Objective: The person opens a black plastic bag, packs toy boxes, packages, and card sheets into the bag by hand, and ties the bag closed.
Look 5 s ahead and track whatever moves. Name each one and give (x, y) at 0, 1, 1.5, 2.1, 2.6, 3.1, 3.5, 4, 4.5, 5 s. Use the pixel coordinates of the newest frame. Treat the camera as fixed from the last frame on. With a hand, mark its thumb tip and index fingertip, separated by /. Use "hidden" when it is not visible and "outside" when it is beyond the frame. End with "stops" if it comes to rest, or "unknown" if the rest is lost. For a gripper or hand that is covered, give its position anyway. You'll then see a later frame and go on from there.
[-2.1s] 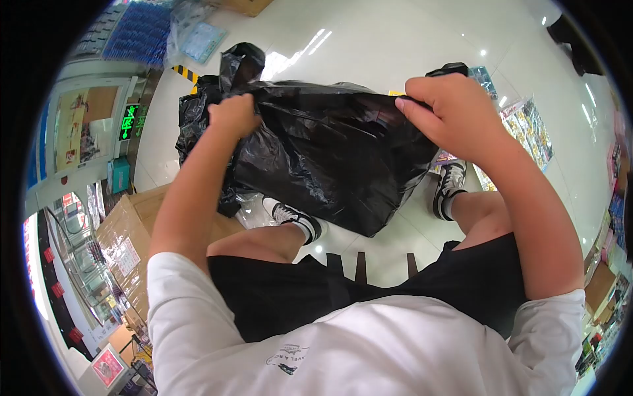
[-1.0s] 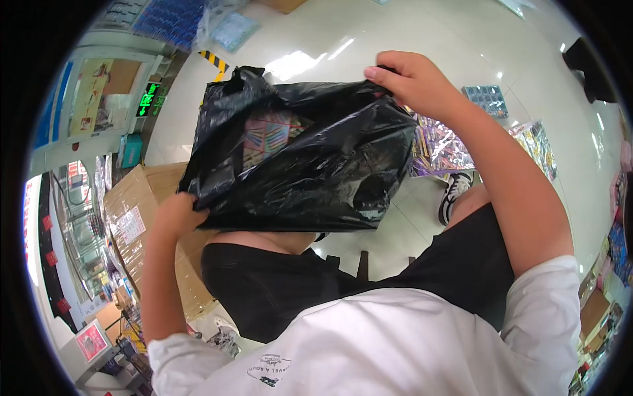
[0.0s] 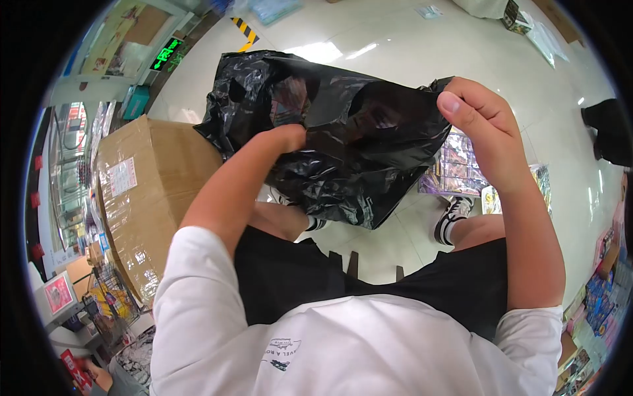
large black plastic bag: (341, 139) (397, 108) (401, 108) (458, 131) (395, 219) (366, 220) (348, 231) (393, 225) (379, 142) (360, 138)
large flat toy box with rainbow-colored edge: (292, 104) (346, 136) (348, 115) (356, 132) (298, 202) (260, 193) (242, 189) (325, 238) (284, 196) (270, 168)
left hand: (328, 127)/(317, 139) (331, 159)/(326, 165) (395, 129)/(387, 105) (383, 153)/(406, 122) (321, 212)/(331, 178) (243, 169)/(242, 149) (172, 178)/(167, 149) (286, 212)/(270, 183) (336, 132)/(316, 85) (343, 192)/(341, 185)
right hand: (445, 100)/(443, 118) (528, 111)/(510, 109) (484, 100)/(467, 105) (601, 149)/(564, 91) (610, 251)/(581, 212) unknown

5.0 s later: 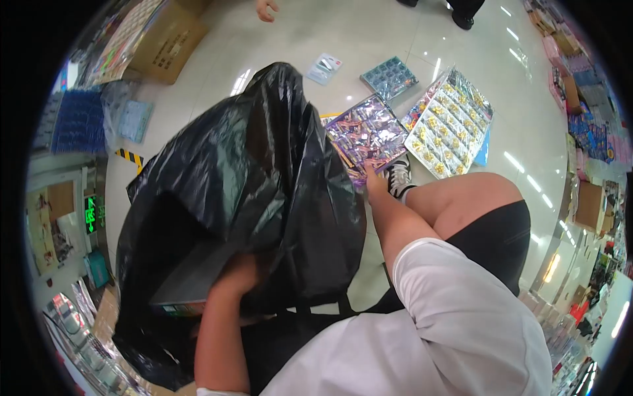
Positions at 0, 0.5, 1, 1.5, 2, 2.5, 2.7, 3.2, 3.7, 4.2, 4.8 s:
large black plastic bag: (247, 203) (250, 214) (254, 216) (258, 222) (234, 226) (241, 234) (255, 228) (244, 245) (230, 256) (231, 266) (198, 303)
large flat toy box with rainbow-colored edge: (198, 287) (187, 281) (187, 272) (193, 268) (223, 267) (211, 272) (210, 285) (198, 286) (249, 281) stops
purple and yellow toy boxes: (366, 137) (353, 132) (344, 128) (337, 150) (264, 160) (246, 120) (236, 95) (353, 45) (256, 276) (262, 286) (248, 259)
left hand: (265, 261)/(264, 252) (265, 276)/(240, 279) (274, 273)/(236, 271) (279, 274)/(249, 259) (279, 276)/(267, 245) (275, 273)/(265, 246) (276, 282)/(267, 264) (260, 274)/(255, 261) (216, 246)/(208, 237) (187, 221)/(188, 205) (89, 327)/(82, 316)
right hand: (365, 161)/(374, 168) (358, 146)/(367, 152) (347, 146)/(375, 154) (335, 159)/(332, 135) (302, 192)/(299, 178) (294, 152)/(294, 130) (272, 97)/(272, 63) unknown

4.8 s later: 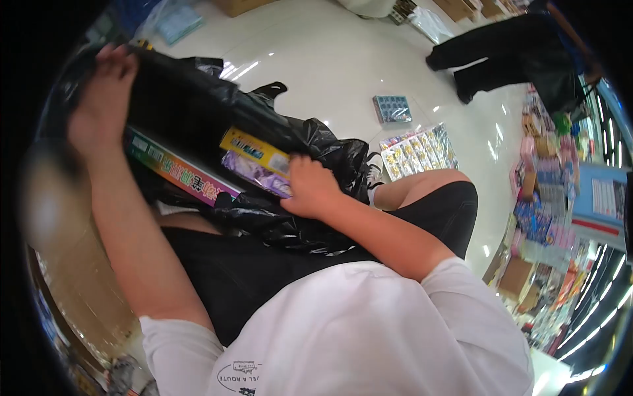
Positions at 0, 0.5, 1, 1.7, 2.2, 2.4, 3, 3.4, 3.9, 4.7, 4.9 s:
large black plastic bag: (228, 148) (232, 167) (301, 161) (236, 181) (262, 160) (261, 147) (236, 199) (226, 194) (204, 183) (236, 153) (248, 146)
purple and yellow toy boxes: (257, 163) hidden hidden hidden (277, 146) stops
card sheets of gold toys: (418, 155) (418, 155) (418, 155) (422, 162) (437, 151) (454, 107) (212, 114) (255, 130) (222, 146) (237, 176) (237, 176)
right hand: (290, 201)/(299, 160) (278, 199)/(277, 180) (349, 241)/(335, 228) (420, 181)/(414, 183) (442, 181)/(442, 182) (478, 163)/(486, 155) (315, 151)/(318, 136) (349, 169)/(347, 155) (296, 180)/(289, 170) (370, 98)/(390, 64) (387, 73)/(425, 48)

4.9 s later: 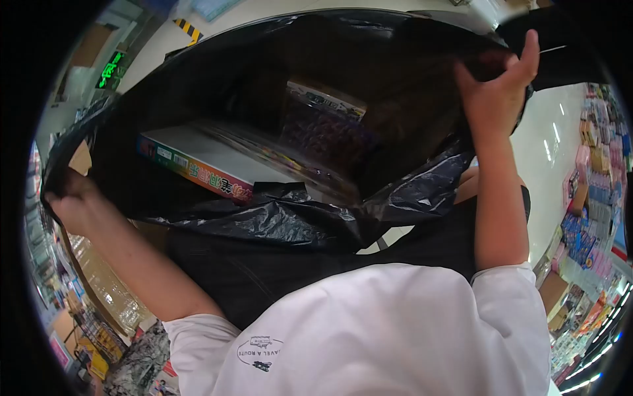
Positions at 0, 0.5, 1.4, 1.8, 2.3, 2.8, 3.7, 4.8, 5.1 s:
large black plastic bag: (287, 134) (312, 173) (438, 147) (328, 148) (388, 130) (373, 141) (359, 144) (324, 170) (279, 175)
light blue flat package: (496, 153) (496, 153) (496, 153) (488, 166) (476, 172) (454, 172) (599, 185) (296, 111) (310, 102)
left hand: (49, 194)/(48, 175) (77, 136)/(91, 125) (200, 101)/(221, 91) (283, 161)/(202, 100) (336, 17)/(352, 37) (281, 29)/(282, 43) outside/(263, 25) outside/(314, 34) (366, 11)/(329, 58)
right hand: (455, 58)/(500, 34) (452, 203)/(453, 179) (588, 183)/(581, 150) (475, 164)/(488, 173) (452, 186)/(468, 178) (460, 184)/(468, 183) (591, 238)/(600, 226) (341, 148)/(342, 97) (311, 115)/(311, 70)

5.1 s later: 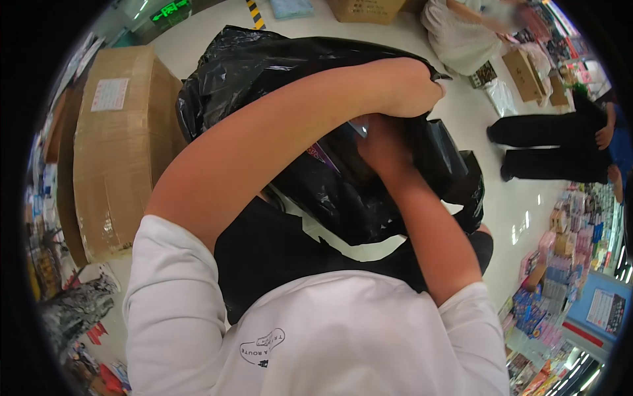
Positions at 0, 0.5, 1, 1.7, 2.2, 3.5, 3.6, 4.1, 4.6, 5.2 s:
large black plastic bag: (346, 158) (354, 129) (316, 110) (284, 114) (276, 86) (260, 77) (262, 78) (328, 127) (306, 148) (332, 131)
light blue flat package: (360, 126) (313, 109) (298, 103) (281, 96) (261, 111) hidden hidden (352, 81) hidden hidden
small teal compartment box: (445, 162) (445, 162) (445, 162) (445, 162) (445, 162) (445, 162) (445, 162) (445, 162) (445, 162) (422, 186)
left hand: (443, 93)/(408, 105) (396, 68)/(382, 63) (280, 78)/(262, 43) (256, 68)/(254, 67) (230, 30)/(236, 21) (229, 51)/(230, 44) (230, 53)/(230, 47) (230, 50)/(229, 47) (210, 46)/(221, 50) (220, 39)/(239, 39)
right hand: (356, 135)/(370, 104) (334, 123)/(333, 105) (295, 85)/(301, 76) (292, 107)/(292, 102) (273, 104)/(272, 99) (282, 115)/(283, 106) (292, 123)/(293, 115) (439, 113)/(418, 117) (421, 174)/(435, 163) (432, 185)/(442, 184)

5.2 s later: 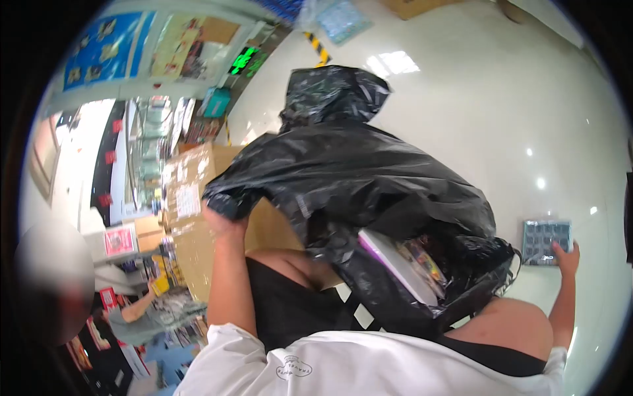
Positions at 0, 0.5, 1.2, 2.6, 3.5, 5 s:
large black plastic bag: (376, 218) (325, 251) (284, 280) (291, 360) (271, 386) outside
left hand: (209, 186)/(229, 168) (210, 215)/(219, 208) (235, 232)/(237, 221) (184, 233)/(196, 239) (189, 322)/(183, 292) (213, 364)/(223, 357)
right hand: (556, 244)/(571, 240) (554, 279)/(575, 273) (404, 245)/(408, 236) outside unknown

